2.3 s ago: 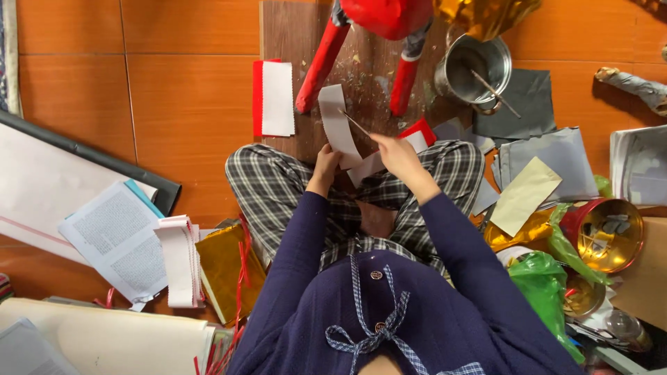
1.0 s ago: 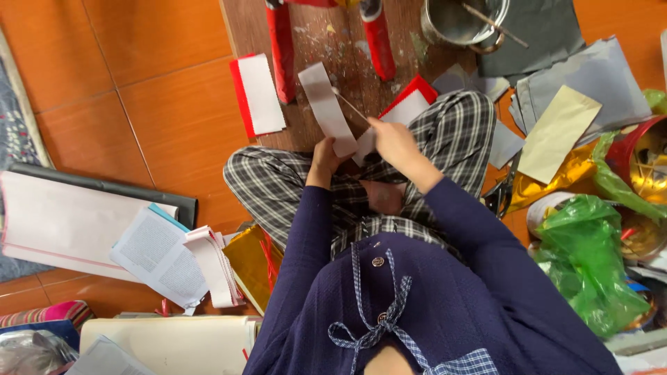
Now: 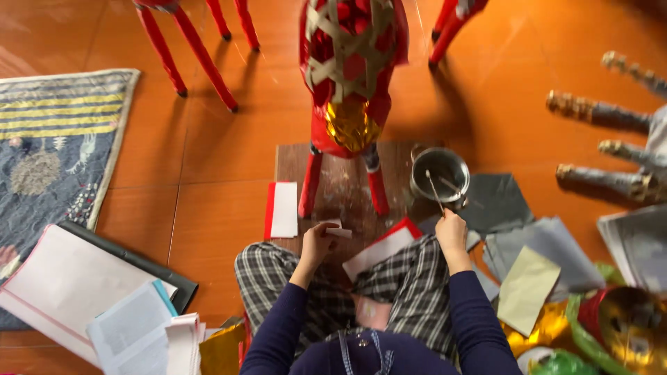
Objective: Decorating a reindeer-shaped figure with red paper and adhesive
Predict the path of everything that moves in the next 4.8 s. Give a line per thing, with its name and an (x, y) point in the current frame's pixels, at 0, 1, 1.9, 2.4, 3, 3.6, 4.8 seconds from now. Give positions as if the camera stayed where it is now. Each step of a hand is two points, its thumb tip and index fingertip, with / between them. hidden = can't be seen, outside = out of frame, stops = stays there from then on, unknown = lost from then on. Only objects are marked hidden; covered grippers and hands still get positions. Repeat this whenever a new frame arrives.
red paper strip with white back: (336, 229) (348, 217) outside outside outside outside outside
left hand: (338, 240)/(340, 229) (343, 225)/(337, 216) outside (287, 11)/(289, 18) outside (290, 24)/(295, 10) (296, 25)/(305, 14)
right hand: (440, 219)/(441, 210) (380, 201)/(373, 200) outside (431, 2)/(400, 4) outside (414, 23)/(389, 19) (396, 30)/(380, 7)

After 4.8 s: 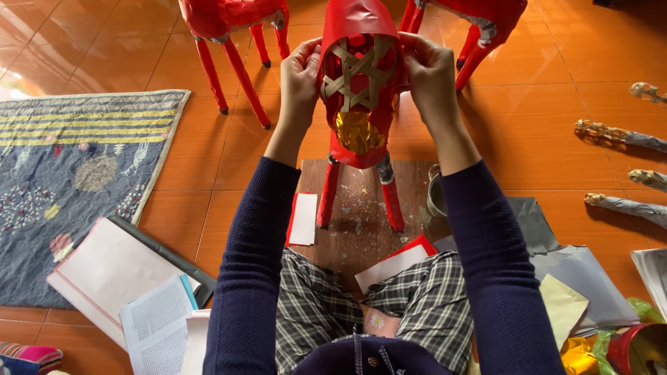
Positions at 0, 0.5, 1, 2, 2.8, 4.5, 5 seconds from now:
red paper strip with white back: (391, 267) (391, 267) (391, 267) (391, 267) (388, 248) (349, 235) (343, 229)
left hand: (321, 50)/(330, 41) (303, 67)/(302, 38) (318, 83)/(341, 75) (371, 288)/(361, 279) (353, 268)/(350, 260) (350, 266)/(346, 263) (326, 231)/(320, 218)
right hand: (405, 54)/(392, 36) (421, 59)/(419, 31) (403, 85)/(395, 63) (443, 223)/(439, 219) (427, 232)/(416, 232) (402, 286)/(397, 279) (412, 202)/(419, 190)

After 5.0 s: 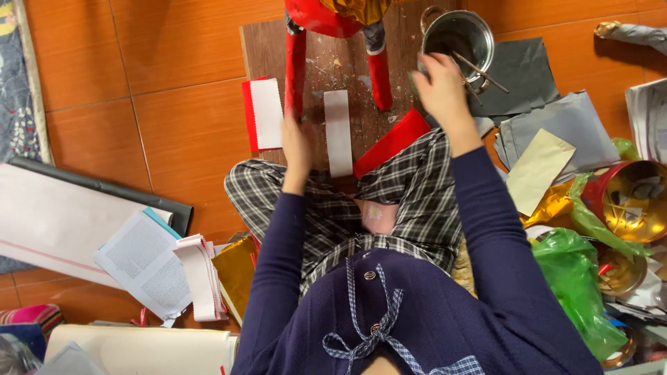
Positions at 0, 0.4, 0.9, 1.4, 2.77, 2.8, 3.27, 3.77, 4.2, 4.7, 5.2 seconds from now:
red paper reindeer figure with gold foil: (336, 19) (334, 13) (334, 17) (334, 23) outside (284, 5) (328, 16) outside outside (174, 23) hidden
left hand: (306, 127)/(294, 110) (303, 68)/(275, 26) (301, 77)/(291, 27) (299, 75)/(290, 25) (300, 101)/(299, 87) (301, 102)/(300, 88) (293, 113)/(288, 105) (288, 116)/(277, 98) (289, 118)/(275, 97) (264, 88)/(281, 94) (339, 180)/(319, 175)
right hand: (418, 72)/(426, 51) (358, 38)/(389, 13) (364, 19)/(371, 11) (360, 25)/(377, 2) (365, 32)/(364, 16) (359, 30)/(359, 12) (235, 7)/outside (252, 64)/(223, 42) (285, 59)/(263, 50) (384, 120)/(394, 103) (369, 170)/(371, 157)

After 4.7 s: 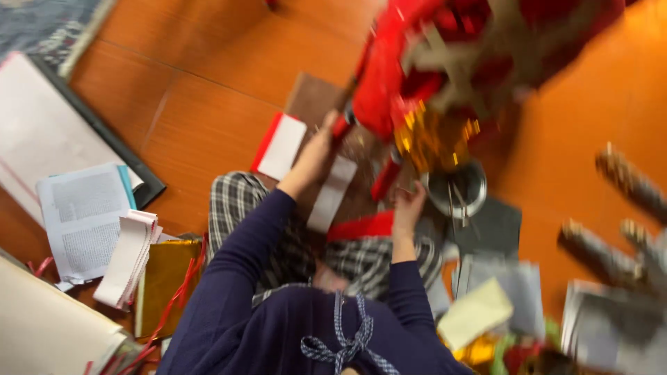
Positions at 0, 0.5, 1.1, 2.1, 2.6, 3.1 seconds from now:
red paper reindeer figure with gold foil: (438, 73) (573, 203) stops
red paper strip with white back: (331, 194) (331, 194) (362, 209) (600, 224) outside outside
left hand: (331, 114)/(336, 125) (333, 217)/(320, 204) (336, 211)/(334, 199) (354, 83)/(353, 102) outside outside
right hand: (397, 189)/(412, 181) (367, 223)/(373, 212) (353, 234)/(349, 215) outside outside outside/(626, 15)

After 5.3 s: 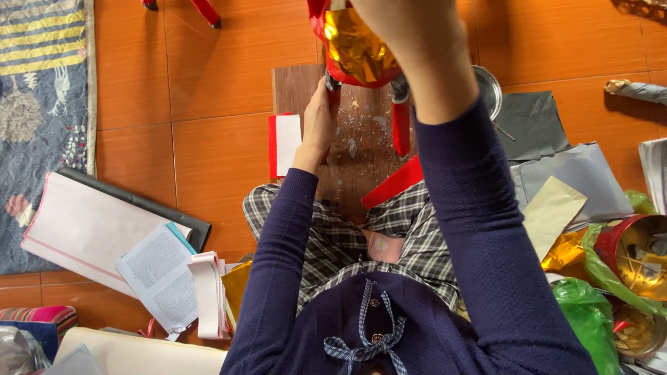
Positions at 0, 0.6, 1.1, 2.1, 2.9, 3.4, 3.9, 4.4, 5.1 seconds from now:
red paper reindeer figure with gold foil: (360, 47) (374, 55) (369, 74) (360, 82) (373, 65) stops
red paper strip with white back: (394, 182) (394, 182) (394, 182) (394, 182) (411, 180) (384, 186) (398, 175) stops
thin glue brush: (478, 126) (478, 126) (478, 126) (478, 126) (478, 126) (478, 126) (478, 126) (468, 122) (447, 115)
left hand: (339, 96)/(332, 75) (335, 119)/(324, 89) (330, 120)/(324, 92) (319, 128)/(310, 96) (381, 207)/(374, 202) (378, 184)/(375, 175) (376, 186)/(371, 179) (299, 161)/(278, 163) (294, 162)/(282, 159)

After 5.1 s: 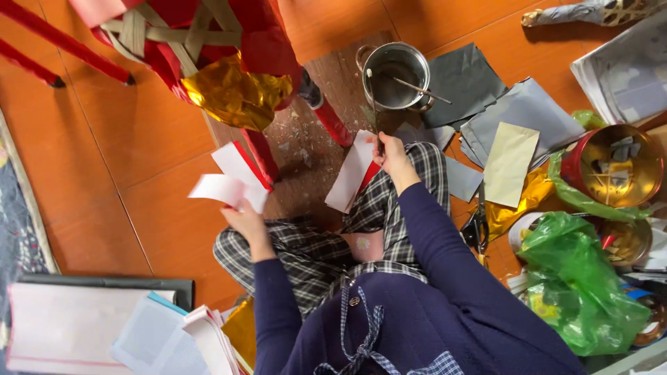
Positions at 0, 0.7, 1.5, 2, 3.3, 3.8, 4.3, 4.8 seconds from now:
short red paper strip with white back: (218, 189) (309, 191) (315, 183) (312, 187) (312, 177) (242, 204) (126, 5) outside
thin glue brush: (373, 106) (318, 187) (336, 224) (317, 178) (408, 136) hidden hidden hidden
left hand: (246, 199)/(233, 201) (317, 201)/(314, 194) (317, 198)/(316, 198) (313, 200)/(313, 201) (302, 169)/(314, 170) (195, 207)/(185, 195) outside/(7, 40) outside
right hand: (380, 132)/(367, 138) (347, 198)/(340, 192) (366, 237)/(359, 231) (342, 201)/(332, 188) (326, 178)/(323, 176) (327, 117)/(315, 120) outside outside

